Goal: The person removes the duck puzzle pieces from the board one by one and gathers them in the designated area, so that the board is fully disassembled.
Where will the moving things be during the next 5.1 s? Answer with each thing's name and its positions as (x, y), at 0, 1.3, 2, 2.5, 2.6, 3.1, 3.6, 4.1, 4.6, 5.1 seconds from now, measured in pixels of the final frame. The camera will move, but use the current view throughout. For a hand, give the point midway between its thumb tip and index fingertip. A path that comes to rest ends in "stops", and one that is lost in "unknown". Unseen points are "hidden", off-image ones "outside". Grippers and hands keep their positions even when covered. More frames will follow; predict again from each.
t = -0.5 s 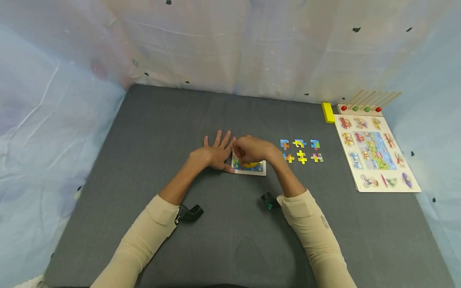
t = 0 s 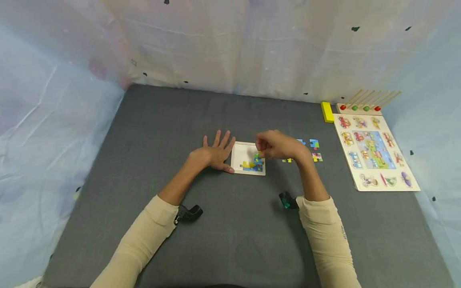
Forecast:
blue and green corner puzzle piece: (258, 159) (287, 171) stops
yellow and blue edge puzzle piece: (247, 166) (247, 166) (247, 166) (247, 166) (247, 166) (246, 166) (246, 165) (245, 164) (268, 163) (297, 161)
right hand: (257, 155) (290, 173) (284, 168) (254, 164) (250, 165) (248, 170) (248, 167) (248, 166) (270, 159) (297, 159)

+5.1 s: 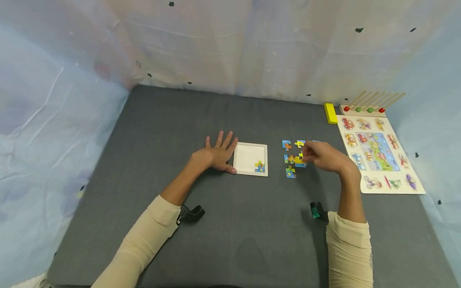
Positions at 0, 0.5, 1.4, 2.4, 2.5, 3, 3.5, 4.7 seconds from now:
yellow and blue edge puzzle piece: (300, 162) (307, 173) stops
blue and yellow corner puzzle piece: (260, 167) (260, 167) (260, 167) (260, 167) (260, 167) (259, 167) (260, 168) (324, 172)
right hand: (300, 160) (307, 170) (305, 173) (282, 164) (272, 164) (257, 166) (258, 167) (323, 167)

